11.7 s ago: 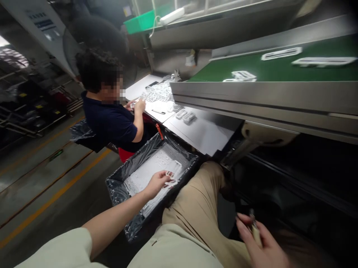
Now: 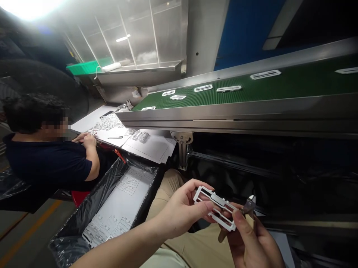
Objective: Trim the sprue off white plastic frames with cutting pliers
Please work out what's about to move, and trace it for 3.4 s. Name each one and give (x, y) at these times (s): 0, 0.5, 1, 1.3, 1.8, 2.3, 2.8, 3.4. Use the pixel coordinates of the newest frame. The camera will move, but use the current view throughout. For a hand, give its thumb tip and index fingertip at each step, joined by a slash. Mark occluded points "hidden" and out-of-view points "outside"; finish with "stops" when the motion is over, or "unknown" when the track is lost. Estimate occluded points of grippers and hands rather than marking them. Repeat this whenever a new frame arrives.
cutting pliers: (246, 209) (228, 213) (235, 207) (236, 212) (239, 213) (251, 219) (247, 210) (224, 209)
white plastic frame: (215, 208) (207, 199) (207, 204) (204, 205) (205, 201) (206, 200) (202, 196) (201, 194)
left hand: (221, 205)/(212, 192) (213, 188)/(210, 191) (212, 199)/(216, 191) (200, 194)/(215, 205) (207, 203)/(210, 206) (215, 220)/(215, 189) (212, 214)/(211, 185) (210, 212)/(209, 183)
right hand: (232, 208)/(225, 202) (213, 212)/(211, 210) (214, 208)/(214, 202) (216, 203)/(216, 202) (214, 203)/(217, 204) (220, 206)/(225, 204) (224, 208)/(224, 202) (217, 212)/(216, 196)

